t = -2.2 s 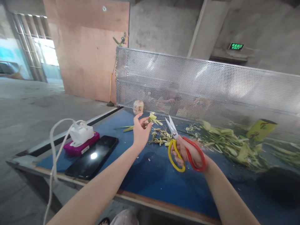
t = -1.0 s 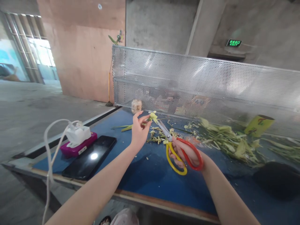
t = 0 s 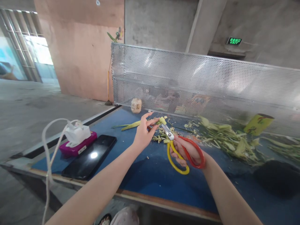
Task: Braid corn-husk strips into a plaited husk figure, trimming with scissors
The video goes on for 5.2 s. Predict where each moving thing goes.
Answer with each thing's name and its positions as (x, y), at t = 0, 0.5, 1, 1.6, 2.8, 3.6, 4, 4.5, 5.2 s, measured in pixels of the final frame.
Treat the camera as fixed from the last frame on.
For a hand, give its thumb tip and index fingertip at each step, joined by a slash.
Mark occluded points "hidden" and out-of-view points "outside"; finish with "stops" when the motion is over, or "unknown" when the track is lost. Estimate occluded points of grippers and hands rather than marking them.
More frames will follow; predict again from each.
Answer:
small plaited husk figure: (161, 121) (157, 119) (153, 118) (150, 117) (155, 120) (155, 120) stops
left hand: (158, 126)/(153, 114) (154, 124)/(149, 113) (152, 122)/(144, 114) (149, 120)/(144, 114) (154, 124)/(148, 116) (155, 125)/(150, 117) (156, 126)/(150, 116) (155, 128)/(154, 116) (155, 126)/(153, 116)
right hand: (174, 135)/(172, 151) (174, 134)/(174, 151) (172, 136)/(175, 150) (172, 141)/(182, 142) (168, 143)/(178, 145) (167, 142)/(176, 147) (170, 139)/(176, 148) (170, 140)/(174, 152) (170, 139)/(175, 151)

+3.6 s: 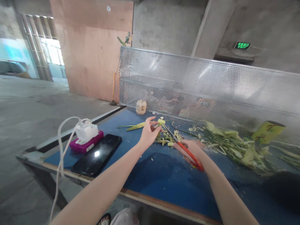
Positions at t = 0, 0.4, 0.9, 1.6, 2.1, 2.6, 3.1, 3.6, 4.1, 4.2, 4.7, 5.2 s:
red and yellow handled scissors: (181, 146) (181, 146) (181, 147) (181, 147) (181, 157) (174, 159) (171, 159) stops
small plaited husk figure: (161, 122) (162, 123) (163, 125) (162, 124) (147, 118) (147, 116) (135, 110) (134, 111) (150, 117) (152, 118) (160, 125) (165, 130)
left hand: (161, 127)/(155, 118) (161, 128)/(156, 118) (161, 130)/(159, 118) (160, 128)/(158, 118) (150, 122)/(145, 114) (149, 119)/(143, 113) (140, 113)/(131, 111) (140, 114)/(131, 112) (152, 120)/(144, 115) (154, 121)/(146, 115) (162, 130)/(156, 121) (162, 135)/(162, 122)
right hand: (172, 145)/(181, 150) (174, 142)/(180, 152) (175, 143)/(179, 155) (175, 142)/(180, 154) (174, 160)/(179, 152) (176, 148)/(175, 148) (156, 137)/(155, 137) (147, 136)/(145, 132) (159, 132)/(155, 131) (168, 129)/(164, 127) (164, 127)/(165, 124) (163, 133)/(165, 130)

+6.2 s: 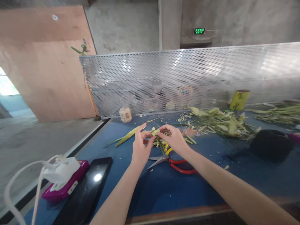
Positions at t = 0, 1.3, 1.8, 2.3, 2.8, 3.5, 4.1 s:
small plaited husk figure: (155, 133) (159, 139) (148, 135) (154, 140) (155, 140) hidden hidden
left hand: (154, 137)/(145, 124) (158, 142)/(153, 127) (151, 136)/(143, 129) (154, 140)/(150, 133) (153, 143)/(153, 138) (129, 137)/(128, 135) (127, 133)/(127, 130)
right hand: (157, 133)/(159, 132) (161, 134)/(165, 142) (162, 132)/(164, 136) (163, 136)/(162, 136) (165, 136)/(164, 136) (167, 134)/(166, 134) (168, 134)/(167, 134)

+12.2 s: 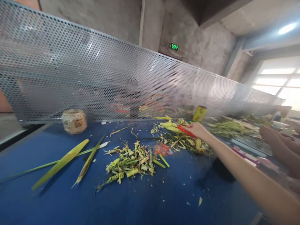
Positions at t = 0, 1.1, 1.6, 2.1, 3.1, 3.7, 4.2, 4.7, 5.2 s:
red and yellow handled scissors: (184, 129) (182, 146) (183, 148) (174, 149) (172, 148) (169, 151) (173, 151) (170, 149) (174, 145)
corn husk bunch with stem: (171, 127) (162, 136) (165, 138) (164, 139) (161, 136) (161, 135) (164, 135) (165, 134) (164, 132)
right hand: (181, 128)/(186, 133) (180, 153)/(185, 148) (183, 155)/(188, 147) (175, 154)/(179, 150) (174, 152)/(175, 153) (171, 155)/(175, 145) (174, 153)/(179, 146) (172, 151)/(177, 142) (176, 148)/(181, 138)

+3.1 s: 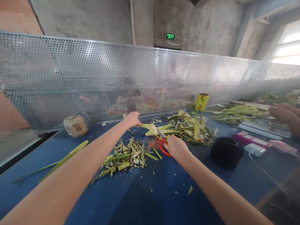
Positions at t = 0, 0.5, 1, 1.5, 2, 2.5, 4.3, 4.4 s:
red and yellow handled scissors: (165, 141) (160, 143) (164, 144) (162, 142) (165, 137) (173, 141) hidden hidden
corn husk bunch with stem: (154, 129) (153, 129) (155, 128) (157, 128) (155, 125) (139, 120) (132, 126) (133, 126)
left hand: (142, 125)/(141, 116) (145, 124)/(142, 117) (149, 124)/(145, 119) (151, 123)/(145, 116) (148, 115)/(146, 106) (131, 107)/(128, 104) (127, 112)/(122, 110) (128, 112)/(122, 109)
right hand: (166, 143)/(169, 145) (160, 147)/(166, 137) (164, 144)/(171, 138) (163, 144)/(169, 134) (166, 140)/(173, 130) (172, 142)/(179, 140) unknown

